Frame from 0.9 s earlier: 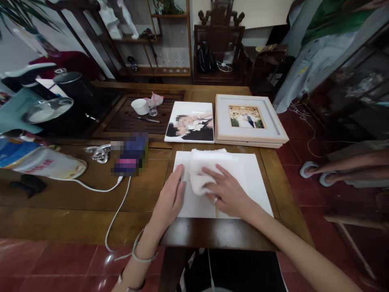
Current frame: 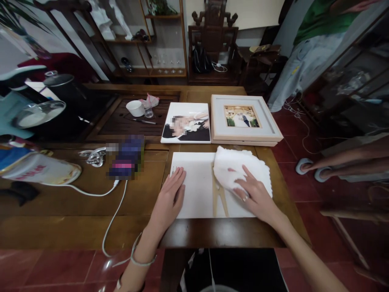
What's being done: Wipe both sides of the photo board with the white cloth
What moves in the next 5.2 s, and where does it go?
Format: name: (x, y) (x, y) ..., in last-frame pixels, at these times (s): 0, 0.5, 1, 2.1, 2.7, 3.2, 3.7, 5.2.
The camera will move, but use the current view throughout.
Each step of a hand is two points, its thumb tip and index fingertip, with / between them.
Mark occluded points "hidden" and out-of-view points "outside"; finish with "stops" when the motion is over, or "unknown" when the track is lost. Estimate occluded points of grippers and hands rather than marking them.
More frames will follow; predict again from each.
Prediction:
white cloth: (241, 172) (240, 165) (253, 200) (247, 173) (249, 196) (230, 177) (220, 163) (209, 168)
right hand: (236, 188)/(231, 191) (236, 174)/(232, 177) (253, 225)/(251, 233) (244, 182)/(243, 189) (250, 216)/(249, 220) (223, 197)/(217, 200) (213, 170)/(211, 175) (205, 183)/(202, 187)

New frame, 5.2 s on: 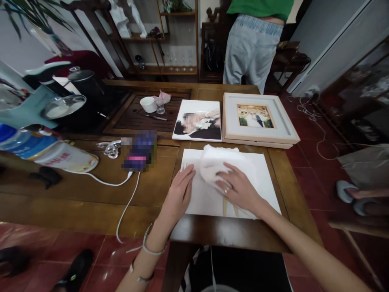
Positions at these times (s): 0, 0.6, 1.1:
white cloth: (220, 167) (230, 158) (264, 203)
right hand: (217, 181)/(213, 185) (224, 157)/(222, 165) (269, 223)/(262, 215)

